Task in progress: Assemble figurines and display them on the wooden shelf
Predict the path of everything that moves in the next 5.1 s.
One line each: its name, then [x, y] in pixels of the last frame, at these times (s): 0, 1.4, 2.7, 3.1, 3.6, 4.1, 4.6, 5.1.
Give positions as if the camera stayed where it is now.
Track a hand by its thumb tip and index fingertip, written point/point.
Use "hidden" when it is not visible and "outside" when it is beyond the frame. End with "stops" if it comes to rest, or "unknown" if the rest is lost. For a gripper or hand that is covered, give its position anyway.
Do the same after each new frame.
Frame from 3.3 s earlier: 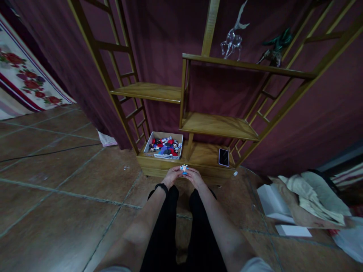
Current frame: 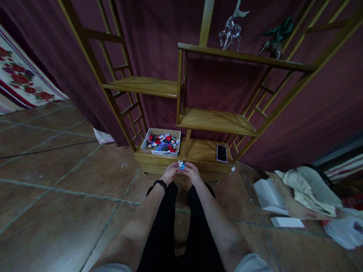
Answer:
small blue and white figurine: [181, 165] [188, 165] [198, 165] [198, 165] [196, 164] [196, 164] [188, 163] [185, 163]
left hand: [182, 168]/[182, 164] [187, 167]/[186, 164] [198, 168]/[198, 165] [198, 168]/[198, 165] [196, 167]/[197, 164] [196, 166]/[197, 164] [188, 164]/[188, 162] [184, 163]/[184, 162]
right hand: [184, 167]/[185, 164] [189, 165]/[189, 163] [199, 167]/[200, 165] [199, 166]/[199, 165] [199, 166]/[199, 165] [200, 166]/[200, 165] [192, 163]/[192, 163] [189, 163]/[189, 163]

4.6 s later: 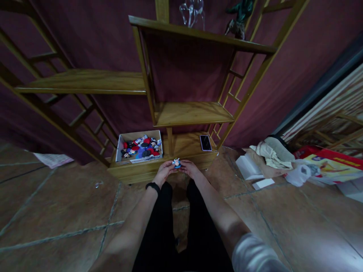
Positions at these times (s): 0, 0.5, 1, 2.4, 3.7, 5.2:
left hand: [176, 165]/[176, 163] [172, 166]/[172, 164] [172, 168]/[171, 164] [179, 172]/[176, 166] [180, 171]/[179, 166] [178, 176]/[184, 166]
right hand: [180, 162]/[180, 162] [177, 164]/[177, 163] [176, 167]/[176, 164] [178, 169]/[179, 165] [180, 168]/[180, 165] [182, 173]/[181, 165]

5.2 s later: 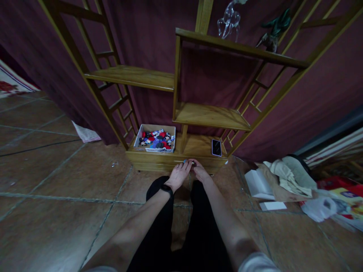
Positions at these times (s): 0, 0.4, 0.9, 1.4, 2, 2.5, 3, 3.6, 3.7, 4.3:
small blue and white figurine: [191, 163] [193, 164] [186, 162] [188, 162] [197, 110] [183, 115] stops
left hand: [185, 170]/[192, 162] [185, 170]/[192, 162] [185, 166]/[186, 160] [188, 166]/[186, 159] [185, 164]/[185, 158] [184, 164]/[184, 160] [182, 164]/[183, 161] [177, 166]/[180, 162] [176, 165]/[179, 162] [140, 138]/[139, 137]
right hand: [189, 168]/[190, 161] [189, 168]/[190, 161] [189, 164]/[188, 162] [188, 164]/[190, 161] [195, 111]/[198, 107] [181, 117]/[182, 112] [182, 117]/[182, 111] [181, 119]/[184, 108] [181, 119]/[184, 107] [170, 150]/[166, 146]

